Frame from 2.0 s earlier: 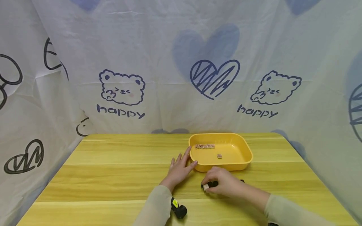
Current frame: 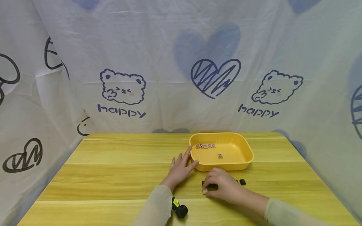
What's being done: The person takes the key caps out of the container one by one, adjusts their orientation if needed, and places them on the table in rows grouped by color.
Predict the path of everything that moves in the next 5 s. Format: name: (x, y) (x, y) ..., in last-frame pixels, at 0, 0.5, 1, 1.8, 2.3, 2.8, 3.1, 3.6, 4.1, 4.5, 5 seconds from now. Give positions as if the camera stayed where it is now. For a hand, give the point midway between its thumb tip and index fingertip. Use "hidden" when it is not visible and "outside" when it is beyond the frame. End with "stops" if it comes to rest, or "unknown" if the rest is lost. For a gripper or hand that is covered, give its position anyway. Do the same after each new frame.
pale pink keycap: (220, 156) (220, 156) (220, 156) (220, 156) (221, 156) (221, 157) (222, 156) (224, 155) (225, 161) (223, 168) (222, 176)
right hand: (201, 187) (209, 175) (216, 157) (216, 156) (216, 157) (217, 156) (216, 155) (217, 155) (219, 160) (218, 167) (216, 175)

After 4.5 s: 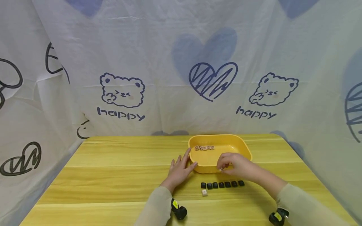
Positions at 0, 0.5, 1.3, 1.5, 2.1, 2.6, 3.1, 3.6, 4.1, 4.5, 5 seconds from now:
pale pink keycap: (221, 169) (220, 177) (213, 191) stops
right hand: (216, 169) (215, 176) (208, 189) (206, 190) (207, 191) (207, 189) (207, 190) (207, 184) (209, 168) (208, 157) (209, 150)

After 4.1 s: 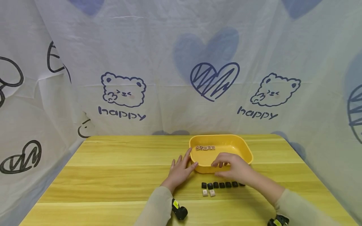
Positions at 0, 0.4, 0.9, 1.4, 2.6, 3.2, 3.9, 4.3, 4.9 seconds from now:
pale pink keycap: (213, 148) (213, 148) (213, 148) (214, 147) (217, 156) (219, 153) (221, 161) (222, 170) (221, 181)
right hand: (210, 168) (209, 157) (209, 151) (210, 149) (213, 155) (214, 152) (215, 160) (218, 169) (218, 178)

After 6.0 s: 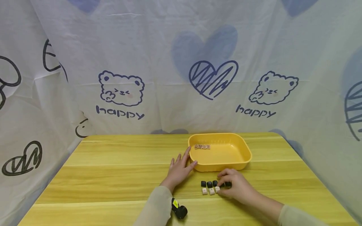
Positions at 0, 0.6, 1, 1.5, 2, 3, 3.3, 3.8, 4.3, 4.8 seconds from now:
pale pink keycap: (209, 147) (209, 147) (209, 147) (209, 147) (209, 147) (209, 147) (208, 147) (210, 151) (212, 153) (215, 152)
right hand: (214, 186) (214, 187) (214, 181) (212, 168) (207, 154) (206, 147) (205, 148) (207, 151) stops

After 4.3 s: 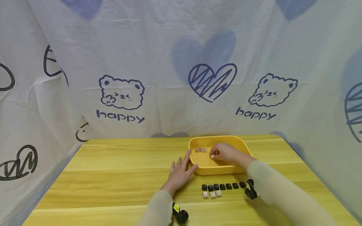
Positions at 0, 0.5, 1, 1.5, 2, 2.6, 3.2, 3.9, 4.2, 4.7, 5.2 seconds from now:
pale pink keycap: (213, 156) (216, 155) (220, 157) (227, 162) (229, 173) (227, 185) (227, 192) stops
right hand: (208, 155) (209, 154) (215, 155) (222, 160) (223, 171) (223, 182) (222, 186) (221, 190) (222, 190) (219, 180) (219, 181)

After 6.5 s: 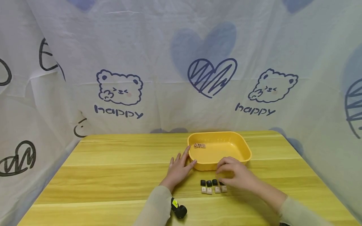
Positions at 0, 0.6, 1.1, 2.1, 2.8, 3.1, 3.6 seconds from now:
pale pink keycap: (204, 146) (204, 146) (204, 147) (227, 166) (231, 186) stops
right hand: (214, 173) (202, 146) (201, 150) (222, 165) (227, 184) stops

